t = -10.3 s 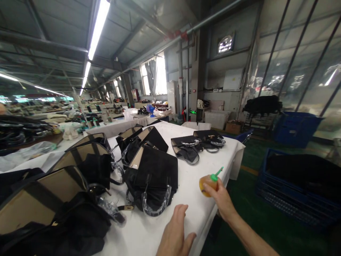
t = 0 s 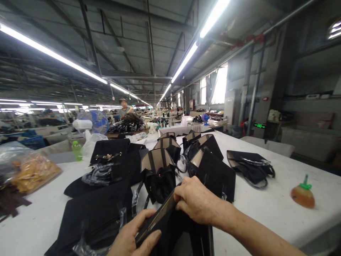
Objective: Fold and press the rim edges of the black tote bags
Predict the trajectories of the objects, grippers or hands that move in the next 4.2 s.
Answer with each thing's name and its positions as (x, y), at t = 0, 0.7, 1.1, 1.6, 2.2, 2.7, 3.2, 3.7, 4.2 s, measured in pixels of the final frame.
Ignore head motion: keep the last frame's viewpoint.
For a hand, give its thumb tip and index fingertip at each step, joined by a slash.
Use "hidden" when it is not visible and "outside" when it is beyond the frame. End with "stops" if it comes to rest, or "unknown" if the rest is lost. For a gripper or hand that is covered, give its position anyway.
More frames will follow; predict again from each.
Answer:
left hand: (159, 227)/(161, 217) (155, 228)/(158, 222) (154, 223)/(157, 223) (155, 225)/(157, 223) (153, 220)/(157, 224) (175, 203)/(171, 205) (175, 196)/(178, 198) (174, 195)/(179, 195) (175, 189)/(178, 187)
right hand: (179, 206)/(180, 206) (177, 196)/(181, 202) (176, 192)/(179, 193) (174, 192)/(173, 189) (174, 192)/(175, 193) (178, 190)/(177, 194) (189, 183)/(185, 182) (187, 181)/(187, 186) (196, 169)/(195, 169)

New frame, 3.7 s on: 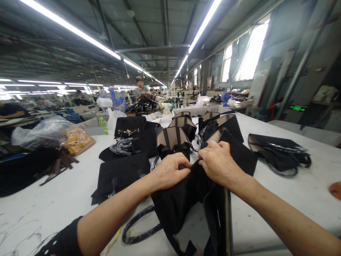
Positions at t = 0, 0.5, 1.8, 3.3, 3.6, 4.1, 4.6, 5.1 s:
black tote bag with beige interior: (192, 199) (196, 202) (202, 206) (209, 192) (211, 191) (208, 192) (209, 191) (216, 194)
left hand: (189, 171)/(193, 171) (189, 166)/(192, 164) (199, 164)/(196, 166) (195, 158)/(191, 160) (197, 157)/(192, 158) (197, 156)/(192, 157) (199, 157)/(193, 157) (198, 159)/(194, 160)
right hand: (202, 159)/(202, 164) (215, 149)/(213, 148) (205, 159)/(205, 164) (230, 173)/(228, 174) (228, 170)/(227, 174) (216, 164)/(222, 168) (204, 159)/(210, 163) (216, 165)/(224, 171)

